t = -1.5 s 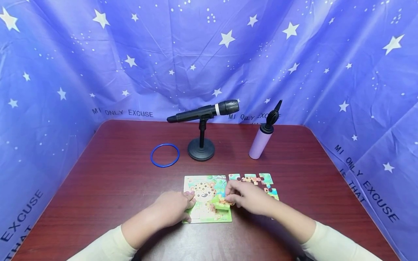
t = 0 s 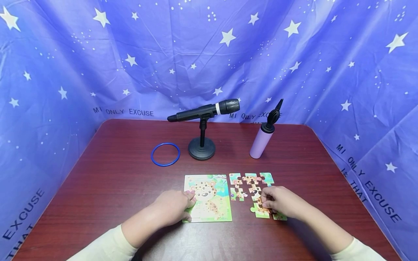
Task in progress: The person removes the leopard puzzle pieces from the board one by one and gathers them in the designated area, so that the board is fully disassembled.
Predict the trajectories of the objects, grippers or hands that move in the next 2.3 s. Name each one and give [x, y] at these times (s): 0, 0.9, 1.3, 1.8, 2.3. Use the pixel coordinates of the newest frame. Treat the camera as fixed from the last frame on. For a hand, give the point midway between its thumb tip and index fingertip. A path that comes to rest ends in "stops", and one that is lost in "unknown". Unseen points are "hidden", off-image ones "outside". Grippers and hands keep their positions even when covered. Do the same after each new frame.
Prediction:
right hand: [267, 205] [235, 201] [208, 210] [202, 213] [201, 213]

